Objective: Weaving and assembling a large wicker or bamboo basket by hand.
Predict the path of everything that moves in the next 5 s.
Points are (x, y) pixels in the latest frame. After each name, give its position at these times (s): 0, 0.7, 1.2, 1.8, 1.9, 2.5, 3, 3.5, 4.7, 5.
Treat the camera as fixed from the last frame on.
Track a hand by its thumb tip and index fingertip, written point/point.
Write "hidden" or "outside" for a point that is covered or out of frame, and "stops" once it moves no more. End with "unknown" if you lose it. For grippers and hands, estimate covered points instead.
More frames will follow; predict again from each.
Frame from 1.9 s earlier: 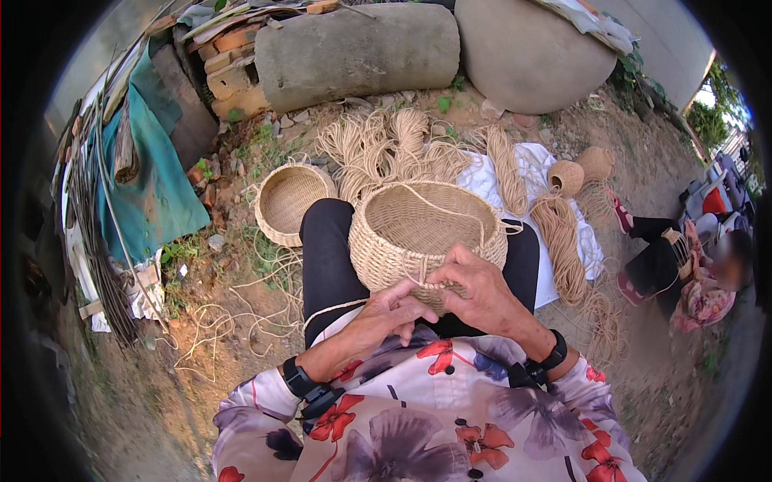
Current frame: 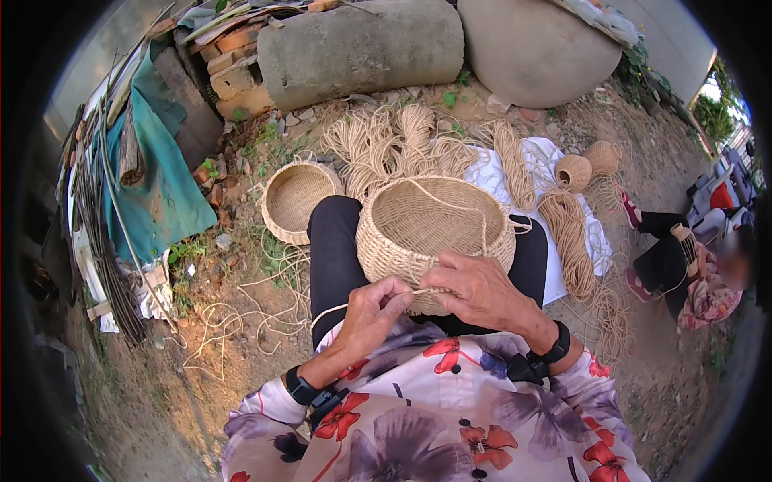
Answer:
long tan weaving cord: (419, 292) (416, 275) (428, 283) (425, 288) (425, 290) (429, 294) (433, 288) (452, 288) (448, 295) (447, 297)
left hand: (411, 298)/(406, 302) (414, 281)/(405, 278) (414, 283)/(411, 279) (421, 301)/(420, 299) (420, 303)/(420, 302) (422, 300)/(427, 301) (423, 297)/(421, 273) (435, 303)/(434, 276) (443, 300)/(435, 283) (436, 299)/(426, 278)
right hand: (442, 297)/(430, 285) (445, 301)/(435, 285) (445, 287)/(445, 278) (440, 291)/(436, 288) (436, 297)/(434, 295) (442, 302)/(440, 298) (446, 291)/(449, 287) (467, 289)/(474, 278) (463, 313)/(456, 302) (465, 313)/(471, 307)

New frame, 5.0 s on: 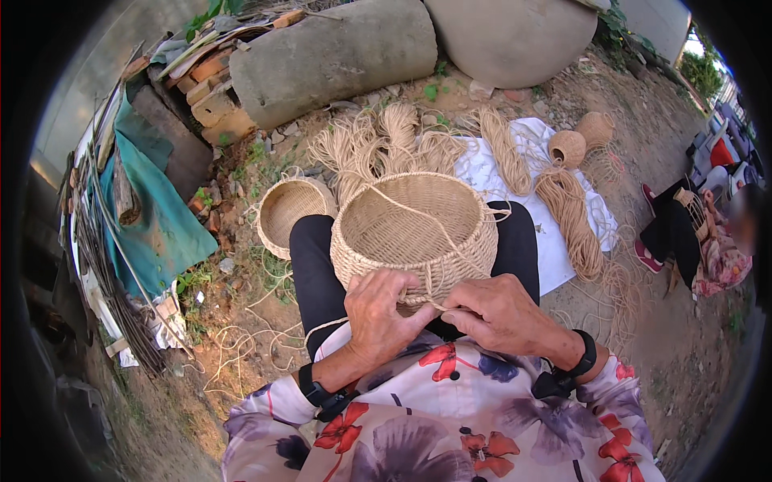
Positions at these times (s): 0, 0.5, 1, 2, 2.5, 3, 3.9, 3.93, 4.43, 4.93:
long tan weaving cord: (434, 302) (439, 284) (435, 290) (428, 286) (427, 278) (419, 277) (455, 201) (448, 196) (422, 255) (449, 238)
left hand: (426, 304)/(412, 285) (422, 289)/(405, 279) (434, 296)/(411, 288) (409, 280)/(413, 270) (414, 277)/(409, 270) (410, 281)/(412, 272) (420, 279)/(416, 279) (419, 279)/(416, 280) (412, 281)/(409, 278) (409, 288)/(401, 289)
right hand: (452, 318)/(458, 311) (463, 281)/(475, 281) (442, 292)/(458, 299) (436, 287)/(449, 293) (446, 289)/(455, 285) (429, 282)/(433, 280) (590, 104)/(588, 99) (569, 128)/(565, 121) (443, 252)/(441, 249) (557, 191)/(561, 178)

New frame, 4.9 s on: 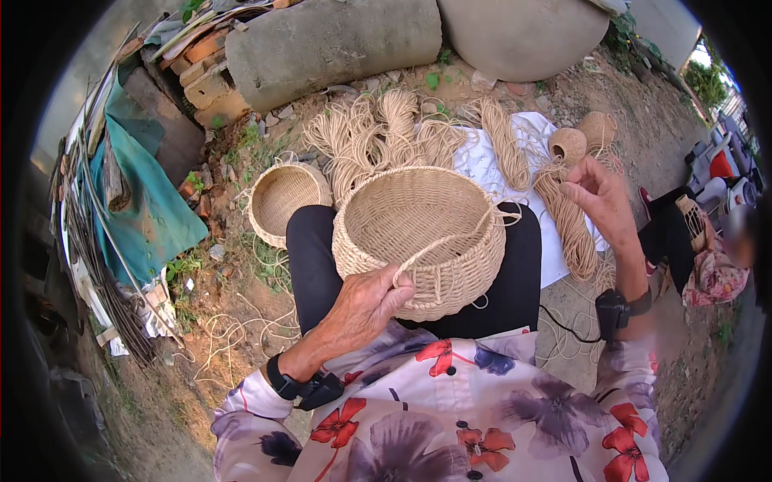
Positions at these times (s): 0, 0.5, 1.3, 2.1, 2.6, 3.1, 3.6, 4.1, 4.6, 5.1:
long tan weaving cord: (452, 239) (417, 250) (428, 258) (430, 253) (427, 253) (425, 254) (449, 269) (420, 266) (427, 256) (422, 269)
left hand: (410, 291)/(400, 290) (409, 307)/(397, 301) (410, 308)/(410, 294) (399, 310)/(398, 303) (396, 307)/(400, 295) (386, 319)/(393, 320) (414, 268)/(413, 252) (404, 301)/(402, 293) (412, 305)/(412, 299) (414, 305)/(411, 299)
right hand: (564, 195)/(569, 183) (433, 279)/(429, 267) (430, 296)/(435, 286) (424, 294)/(436, 285) (421, 293)/(433, 282) (421, 291)/(433, 280) (436, 291)/(429, 280) (426, 290)/(430, 280) (441, 281)/(447, 280) (440, 303)/(434, 298)

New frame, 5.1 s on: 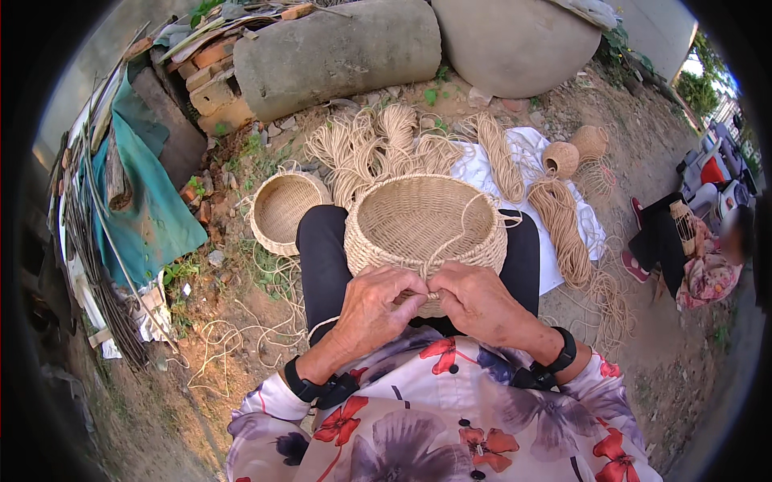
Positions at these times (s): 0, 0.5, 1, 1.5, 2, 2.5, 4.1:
long tan weaving cord: (428, 265) (429, 269) (424, 278) (419, 284) (419, 284) (408, 275) (286, 323)
left hand: (421, 300)/(418, 293) (421, 301)/(417, 295) (416, 306)/(414, 295) (403, 294)/(410, 279) (410, 281)/(407, 289) (391, 276)/(392, 275) (140, 332)/(140, 331)
right hand: (445, 297)/(440, 293) (453, 305)/(436, 285) (439, 307)/(423, 276) (439, 307)/(424, 271) (442, 311)/(421, 274) (445, 306)/(423, 268) (433, 324)/(411, 282)

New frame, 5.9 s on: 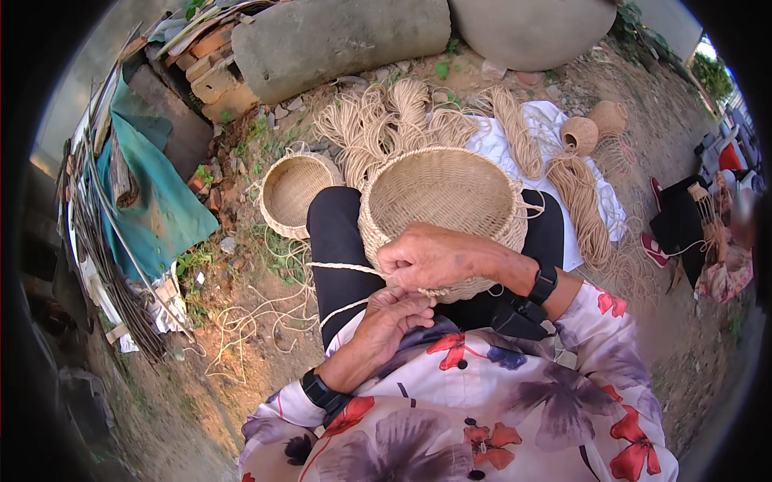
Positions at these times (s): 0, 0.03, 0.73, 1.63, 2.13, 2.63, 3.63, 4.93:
long tan weaving cord: (362, 270) (362, 270) (343, 295) (372, 298) (374, 284) (373, 271) (343, 269) (290, 275)
left hand: (422, 299)/(425, 294) (422, 299)/(425, 295) (411, 295)/(420, 298) (406, 289)/(413, 297) (407, 285)/(413, 291) (407, 273)/(413, 276) (420, 271)/(420, 264) (140, 268)/(130, 270)
right hand: (397, 281)/(402, 276) (396, 281)/(401, 277) (364, 297)/(372, 292) (439, 267)/(429, 266) (442, 278)/(425, 282) (437, 267)/(430, 262) (430, 255)/(438, 255) (398, 277)/(406, 271)

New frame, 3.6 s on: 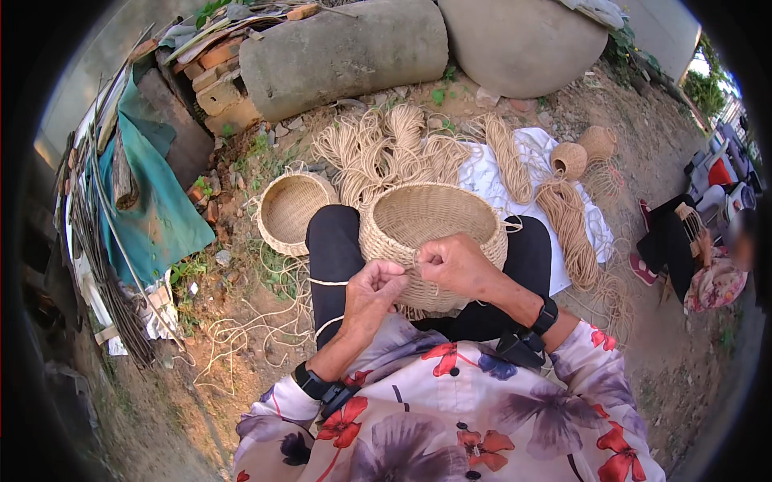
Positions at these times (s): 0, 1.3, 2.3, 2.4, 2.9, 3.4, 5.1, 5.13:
large woven basket: (433, 241) (437, 242) (441, 243) (435, 241) (442, 237) (444, 242) (458, 232) (459, 232)
long tan weaving cord: (338, 283) (287, 287) (357, 315) (356, 315) (377, 306) (389, 305) (417, 251) (420, 250)
left hand: (411, 287)/(411, 281) (138, 270)/(128, 271) (267, 232)/(271, 219) (363, 254)/(370, 242) (404, 289)/(404, 278) (408, 273)/(410, 265) (415, 251)/(401, 239) (415, 253)/(403, 242)
right hand: (420, 273)/(428, 273) (390, 291)/(398, 287) (397, 325)/(395, 319) (396, 329)/(393, 324) (401, 335)/(404, 325) (416, 339)/(413, 327) (420, 263)/(420, 249) (426, 257)/(427, 243)

